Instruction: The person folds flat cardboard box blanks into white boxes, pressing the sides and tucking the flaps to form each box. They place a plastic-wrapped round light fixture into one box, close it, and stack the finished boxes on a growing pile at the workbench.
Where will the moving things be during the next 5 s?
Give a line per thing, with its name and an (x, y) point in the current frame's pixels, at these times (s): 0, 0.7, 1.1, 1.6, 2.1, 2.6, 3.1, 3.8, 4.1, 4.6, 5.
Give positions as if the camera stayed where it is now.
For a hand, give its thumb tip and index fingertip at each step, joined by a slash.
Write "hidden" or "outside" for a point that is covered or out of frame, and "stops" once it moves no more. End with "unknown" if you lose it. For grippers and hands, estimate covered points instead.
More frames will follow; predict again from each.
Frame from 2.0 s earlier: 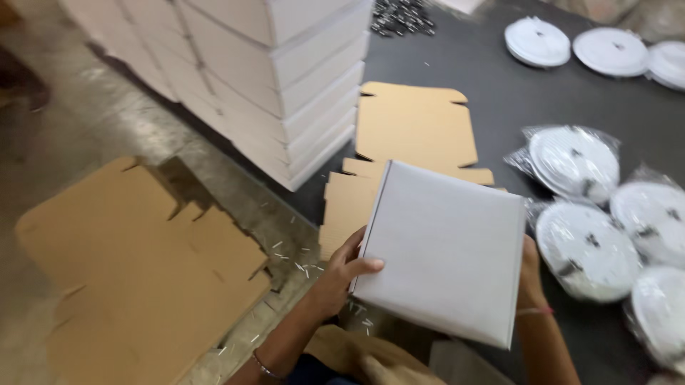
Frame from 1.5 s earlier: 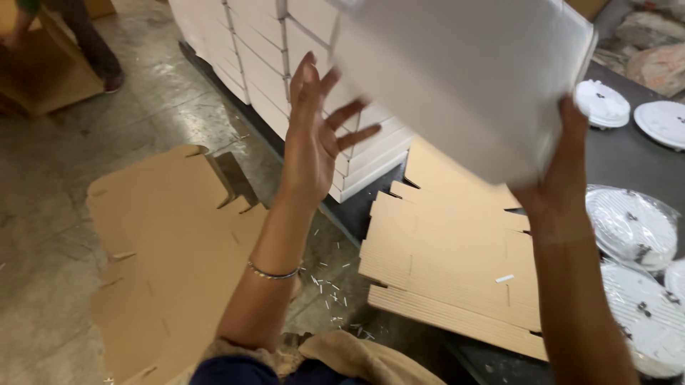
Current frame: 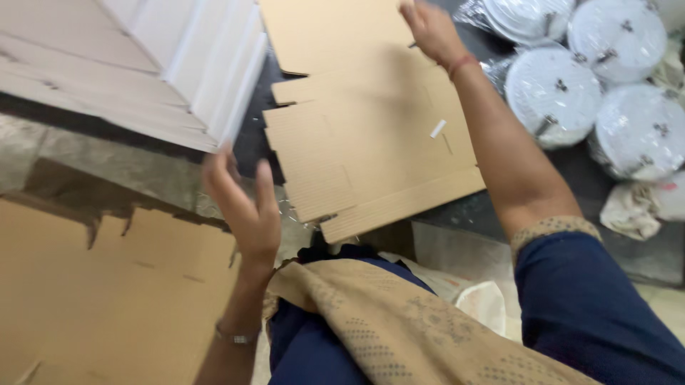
white folding cardboard box: (375, 134) (399, 135) (402, 130) (405, 131) (397, 128) (400, 124) (391, 132) (395, 134) (400, 130) (402, 135) (405, 133)
left hand: (265, 169)/(229, 148) (287, 168)/(272, 150) (309, 161)/(288, 144) (308, 172)/(303, 159) (401, 186)/(386, 149) (344, 49)/(344, 73) (361, 95)/(355, 73) (342, 18)/(355, 49) (295, 164)/(298, 168) (365, 190)/(360, 165) (311, 106)/(321, 90)

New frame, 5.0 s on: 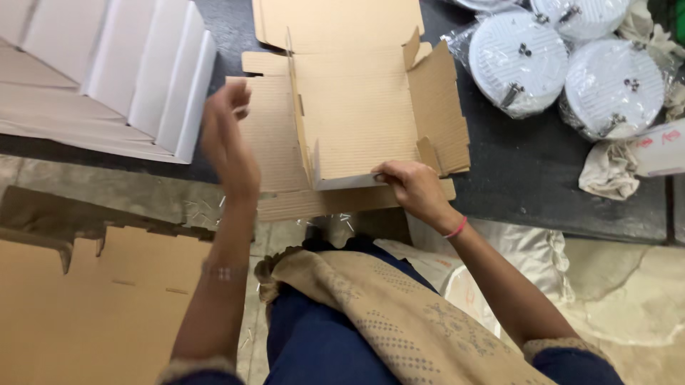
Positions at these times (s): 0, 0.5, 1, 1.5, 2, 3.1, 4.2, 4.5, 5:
white folding cardboard box: (359, 123) (361, 118) (362, 120) (372, 121) (366, 128) (384, 93) (341, 116) (330, 116) (329, 107)
left hand: (241, 110)/(255, 91) (261, 29)/(302, 50) (301, 72)/(284, 46) (326, 87)/(300, 66) (312, 91)/(294, 66) (376, 152)/(360, 143) (269, 101)/(269, 80) (321, 134)/(304, 126) (347, 194)/(326, 164)
right hand: (387, 179)/(376, 173) (383, 177)/(374, 172) (374, 185)/(341, 167) (359, 188)/(340, 181) (358, 198)/(361, 190) (387, 158)/(401, 151) (427, 138)/(427, 134) (426, 177)/(431, 127) (413, 157)/(394, 141)

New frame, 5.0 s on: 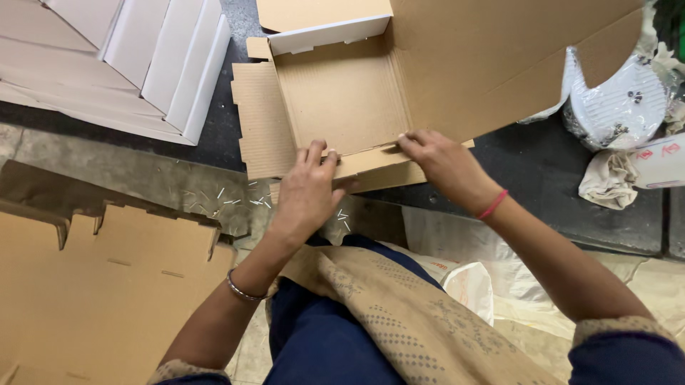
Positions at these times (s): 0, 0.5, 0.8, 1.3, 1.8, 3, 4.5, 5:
white folding cardboard box: (340, 98) (341, 88) (345, 92) (338, 98) (330, 111) (369, 121) (366, 108) (373, 73)
plastic-wrapped round light fixture: (551, 102) (551, 102) (551, 102) (551, 102) (551, 102) (382, 108) hidden hidden
left hand: (353, 185)/(334, 155) (340, 151)/(327, 149) (339, 137)/(327, 113) (361, 159)/(348, 153) (373, 166)/(361, 147) (287, 118)/(285, 107) (316, 181)/(314, 129) (313, 78)/outside
right hand: (421, 154)/(403, 137) (411, 132)/(396, 128) (405, 123)/(394, 91) (370, 163)/(381, 139) (376, 155)/(391, 129) (405, 148)/(404, 106) (426, 180)/(431, 128) (479, 76)/(492, 34)

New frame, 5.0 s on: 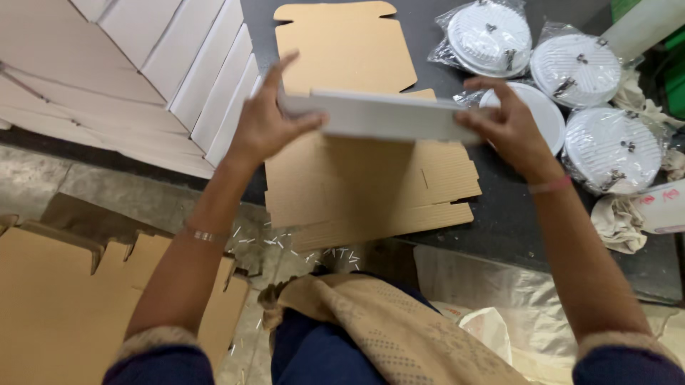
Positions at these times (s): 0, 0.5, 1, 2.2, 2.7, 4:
white folding cardboard box: (372, 120) (382, 83) (385, 80) (386, 82) (387, 84) (367, 13)
left hand: (323, 123)/(294, 61) (325, 19)/(314, 27) (326, 7)/(322, 8) (333, 58)/(321, 58) (321, 109)/(316, 104) (251, 179)/(251, 117)
right hand: (461, 122)/(470, 90) (485, 44)/(484, 42) (473, 46)/(477, 28) (460, 80)/(467, 76) (460, 72)/(464, 73) (469, 52)/(440, 43)

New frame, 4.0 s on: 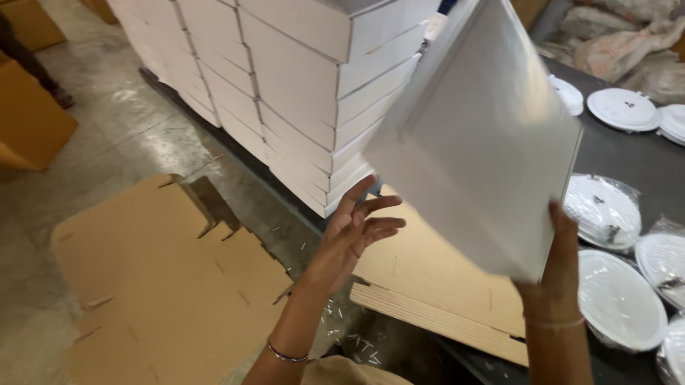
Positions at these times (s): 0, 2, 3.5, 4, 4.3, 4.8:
left hand: (356, 218)/(371, 181) (320, 135)/(292, 112) (436, 321)/(429, 284) (419, 199)/(415, 207) (423, 223)/(427, 203) (426, 189)/(422, 201)
right hand: (558, 207)/(534, 191) (449, 172)/(454, 168) (427, 311)/(458, 293) (506, 243)/(499, 249) (481, 256)/(507, 240) (521, 227)/(500, 245)

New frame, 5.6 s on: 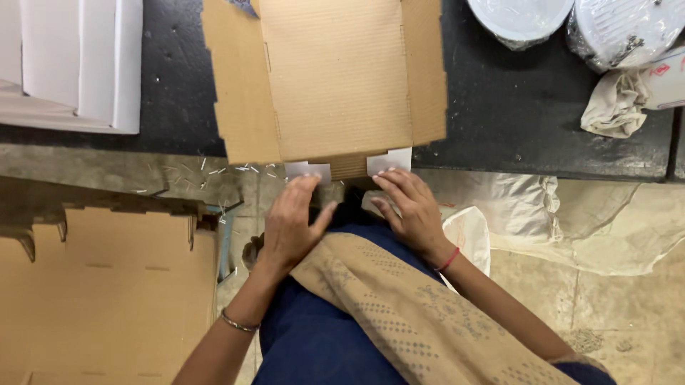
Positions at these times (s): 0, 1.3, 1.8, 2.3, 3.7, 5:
white folding cardboard box: (340, 86) (340, 66) (344, 60) (356, 64) (349, 48) (285, 22)
left hand: (331, 209)/(315, 179) outside (262, 16)/outside (303, 23)/outside (362, 119)/(341, 110) (318, 118)/(302, 105)
right hand: (377, 203)/(379, 178) (362, 132)/(351, 128) (355, 136)/(312, 125) (356, 141)/(343, 135) (364, 124)/(380, 111) (394, 71)/(361, 56)

